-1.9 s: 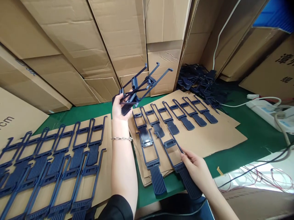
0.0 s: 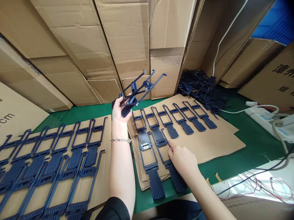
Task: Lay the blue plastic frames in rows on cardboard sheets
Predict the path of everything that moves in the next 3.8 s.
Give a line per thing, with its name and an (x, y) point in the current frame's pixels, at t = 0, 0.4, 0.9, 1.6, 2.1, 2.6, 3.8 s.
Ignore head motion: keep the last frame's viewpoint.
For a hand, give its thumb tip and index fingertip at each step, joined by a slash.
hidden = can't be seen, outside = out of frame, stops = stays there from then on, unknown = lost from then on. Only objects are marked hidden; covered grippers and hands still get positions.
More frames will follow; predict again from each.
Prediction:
bunch of blue plastic frames: (136, 94) (137, 95) (159, 110) (134, 93) (133, 91) (134, 92) (155, 113)
blue plastic frame: hidden hidden hidden (222, 126) (186, 154) (184, 156) (184, 156)
left hand: (123, 98)/(124, 97) (124, 96)/(127, 95) (150, 102)/(155, 97) (123, 97)/(126, 93) (123, 97)/(126, 93) (124, 97)/(126, 94) (153, 108)/(157, 105)
right hand: (172, 148)/(169, 143) (170, 144)/(171, 137) (167, 121)/(165, 120) (212, 128)/(206, 126) (193, 148)/(188, 139) (193, 151)/(188, 144) (186, 141)/(188, 132)

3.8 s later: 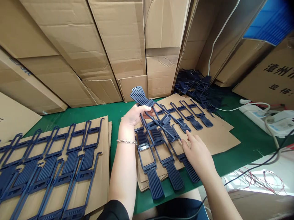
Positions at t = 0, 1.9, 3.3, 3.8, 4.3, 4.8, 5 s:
blue plastic frame: hidden (224, 137) (197, 151) (203, 152) (200, 154) (197, 150) (196, 150)
blue plastic frame: hidden (136, 122) (153, 127) (153, 127) (153, 128) stops
left hand: (150, 108)/(154, 105) (144, 105)/(155, 113) (165, 111)/(164, 119) (165, 111)/(164, 119) (167, 112)/(164, 121) (168, 116)/(166, 125) (169, 114)/(168, 125)
right hand: (184, 140)/(186, 131) (224, 136)/(217, 135) (199, 139)/(196, 138) (204, 142)/(202, 140) (201, 142)/(198, 141) (198, 138)/(195, 138) (197, 138)/(197, 136)

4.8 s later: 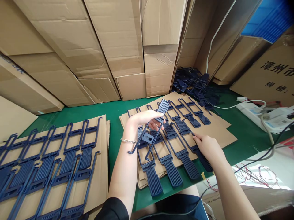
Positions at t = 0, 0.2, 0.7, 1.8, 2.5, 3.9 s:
blue plastic frame: (153, 128) (153, 127) (171, 146) (212, 143) (211, 141) (209, 142)
left hand: (166, 114)/(164, 123) (167, 112)/(166, 123) (192, 132)/(189, 146) (140, 107)/(141, 109) (141, 105)/(142, 108) (142, 105)/(144, 109)
right hand: (196, 136)/(193, 135) (195, 136)/(195, 133) (192, 138)/(183, 124) (213, 152)/(220, 152) (213, 149)/(220, 147) (204, 103)/(207, 98)

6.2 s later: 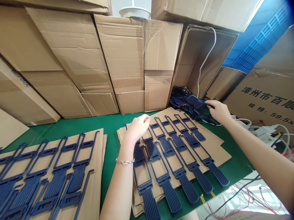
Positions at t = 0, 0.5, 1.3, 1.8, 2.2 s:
tangled pair of blue plastic frames: (199, 106) (201, 103) (219, 93) (176, 130) (164, 132)
blue plastic frame: hidden (197, 115) (198, 101) (157, 119) (158, 115)
left hand: (149, 119)/(151, 122) (199, 114)/(194, 108) (200, 109)/(192, 98) (153, 105)/(168, 106) (155, 104)/(171, 109)
right hand: (208, 107)/(201, 105) (209, 104)/(204, 101) (231, 108)/(216, 101) (187, 147)/(175, 146) (177, 145)/(163, 139)

